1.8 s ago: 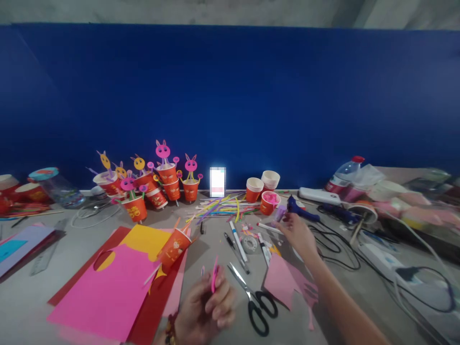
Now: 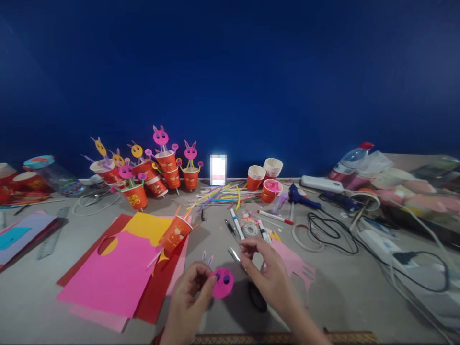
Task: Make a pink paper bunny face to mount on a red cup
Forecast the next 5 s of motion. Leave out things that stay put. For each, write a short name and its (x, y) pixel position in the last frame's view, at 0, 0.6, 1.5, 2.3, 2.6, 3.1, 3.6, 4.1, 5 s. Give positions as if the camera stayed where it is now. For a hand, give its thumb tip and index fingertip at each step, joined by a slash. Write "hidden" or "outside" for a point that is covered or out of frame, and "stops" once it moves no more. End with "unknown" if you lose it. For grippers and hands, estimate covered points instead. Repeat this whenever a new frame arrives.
pink paper bunny face: (222, 283) (189, 267) (204, 274) (208, 275) (206, 274) (202, 273) (206, 271) (192, 257) (192, 259)
left hand: (214, 274)/(212, 283) (182, 264)/(180, 266) (198, 268)/(194, 271) (201, 269)/(198, 273) (199, 268)/(197, 272) (194, 267)/(192, 271) (198, 265)/(196, 268) (185, 253)/(182, 256) (186, 256)/(183, 258)
right hand: (242, 253)/(239, 250) (247, 247)/(250, 256) (284, 253)/(279, 255) (271, 228)/(274, 235) (267, 223)/(266, 224) (253, 215)/(251, 216) (243, 215)/(241, 213) (251, 214)/(245, 208) (244, 216)/(243, 217)

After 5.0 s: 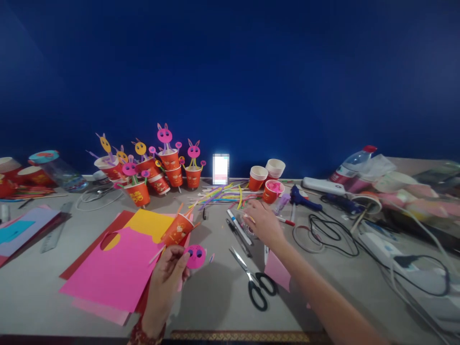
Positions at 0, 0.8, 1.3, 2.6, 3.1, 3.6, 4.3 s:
pink paper bunny face: (195, 257) (196, 260) (199, 263) (220, 277) (219, 274) (224, 280) (230, 291)
small light pink paper ear: (212, 259) (211, 259) hidden hidden hidden hidden (237, 274)
left hand: (189, 253)/(186, 255) (193, 255)/(188, 258) (195, 258)/(190, 260) (215, 276)/(217, 281) (215, 275)/(218, 281) (212, 294)/(227, 288) (221, 285)/(222, 292)
right hand: (246, 216)/(245, 217) (218, 258)/(212, 258) (220, 261)/(215, 261) (223, 264)/(216, 265) (223, 268)/(216, 271) (224, 280)/(223, 274) (240, 269)/(242, 271)

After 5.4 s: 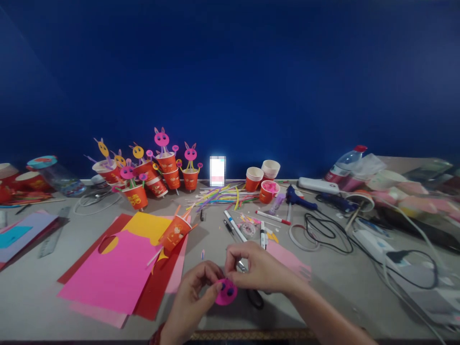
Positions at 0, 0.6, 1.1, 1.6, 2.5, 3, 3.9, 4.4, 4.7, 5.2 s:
pink paper bunny face: (225, 292) (224, 291) (219, 286) (213, 275) (192, 268) (185, 259) (187, 262) (188, 262) (195, 268) (218, 287)
small light pink paper ear: (224, 275) (222, 275) (219, 271) (209, 261) (185, 256) (176, 247) (179, 251) (179, 251) (189, 257) hidden
small light pink paper ear: (203, 255) (203, 255) (203, 255) (203, 255) (203, 255) (203, 255) (204, 253) (207, 252) (210, 251) (221, 266)
left hand: (222, 281)/(216, 290) (220, 280)/(215, 288) (215, 275)/(211, 283) (206, 268)/(205, 275) (194, 265)/(192, 260) (186, 257)/(184, 255) (187, 262)/(185, 258) (188, 262)/(185, 257) (194, 264)/(192, 255) (217, 286)/(220, 289)
right hand: (234, 276)/(232, 278) (231, 274)/(226, 275) (220, 275)/(222, 275) (213, 282)/(215, 269) (240, 242)/(240, 245) (210, 256)/(206, 252) (207, 255)/(204, 255) (207, 257)/(207, 256) (216, 252)/(213, 253) (232, 267)/(222, 269)

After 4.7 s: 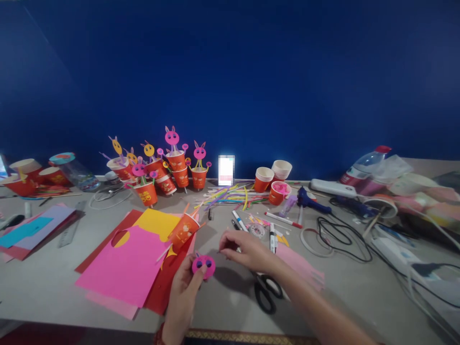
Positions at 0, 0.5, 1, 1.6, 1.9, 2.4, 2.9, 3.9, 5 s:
pink paper bunny face: (203, 266) (228, 288) (231, 287) (233, 284) (230, 280) (225, 280) stops
small light pink paper ear: (198, 256) hidden hidden hidden hidden (220, 265) (222, 265) (220, 264) (219, 262)
small light pink paper ear: (219, 251) (231, 268) (234, 280) (235, 276) (232, 270) (237, 265) (238, 264) (236, 264) (234, 260)
left hand: (203, 263)/(200, 254) (226, 287)/(229, 290) (228, 289)/(236, 291) (229, 284)/(236, 285) (227, 277)/(231, 281) (229, 274)/(229, 274) (229, 274)/(230, 273) (229, 274)/(228, 275) (226, 271)/(226, 274)
right hand: (224, 252)/(221, 252) (242, 269)/(232, 270) (238, 277)/(232, 284) (234, 274)/(233, 273) (232, 270)/(233, 270) (233, 263)/(238, 267) (232, 262)/(238, 267) (234, 261)/(237, 270) (228, 263)/(233, 268)

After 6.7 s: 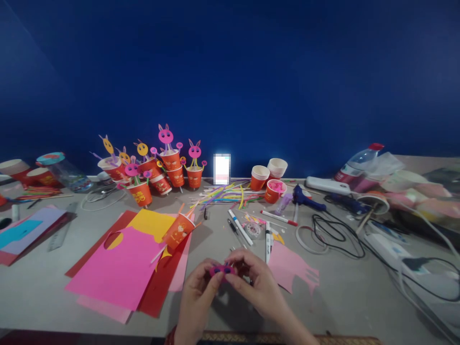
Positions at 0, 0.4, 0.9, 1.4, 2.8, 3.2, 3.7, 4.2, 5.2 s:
pink paper bunny face: (224, 271) (227, 287) (226, 274) (223, 267) (227, 265) (235, 274) (239, 283) (238, 287) (234, 276)
small light pink paper ear: (217, 286) (219, 304) (217, 272) (216, 251) (221, 250) hidden hidden hidden (227, 258)
small light pink paper ear: (226, 264) (235, 308) (230, 273) (227, 249) (232, 250) hidden hidden hidden (239, 260)
left hand: (221, 271)/(224, 274) (220, 290)/(225, 279) (217, 274)/(218, 273) (217, 263)/(215, 272) (217, 264)/(215, 274) (222, 279)/(226, 284) (226, 286)/(230, 292) (227, 287)/(230, 294) (221, 271)/(220, 277)
right hand: (228, 273)/(227, 268) (243, 286)/(233, 288) (239, 277)/(236, 270) (235, 268)/(235, 258) (256, 252)/(258, 271) (247, 275)/(248, 260) (242, 283)/(243, 282) (241, 280)/(243, 282) (244, 287)/(244, 283)

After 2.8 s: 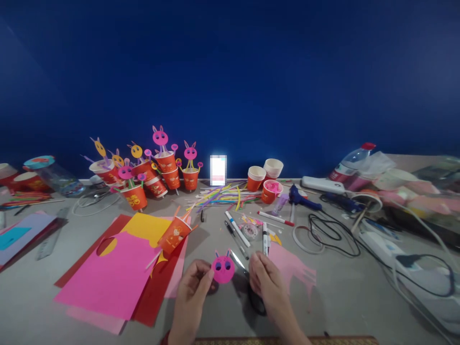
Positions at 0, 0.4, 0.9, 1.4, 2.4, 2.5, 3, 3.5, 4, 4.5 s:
pink paper bunny face: (223, 269) (232, 278) (235, 288) (234, 292) (230, 280) (231, 280) (230, 271) (215, 258) (214, 246) (212, 246)
small light pink paper ear: (217, 254) hidden hidden hidden (223, 262) (222, 263) (223, 255) (211, 243) (214, 233) (209, 234)
small light pink paper ear: (228, 253) hidden hidden hidden (235, 263) (234, 264) (234, 255) (220, 244) (221, 235) (217, 235)
left hand: (213, 268)/(212, 278) (218, 283)/(222, 289) (222, 291)/(227, 297) (223, 292)/(226, 299) (217, 275)/(217, 281) (218, 274)/(219, 279) (216, 271)/(219, 276) (209, 259)/(206, 270) (205, 246)/(205, 253) (203, 252)/(205, 255)
right hand: (253, 254)/(255, 274) (243, 279)/(244, 264) (239, 287)/(240, 286) (237, 284)/(240, 287) (241, 291)/(241, 287) (239, 291)/(239, 293) (235, 277)/(239, 283) (246, 275)/(247, 291) (249, 285)/(252, 296) (240, 283)/(243, 295)

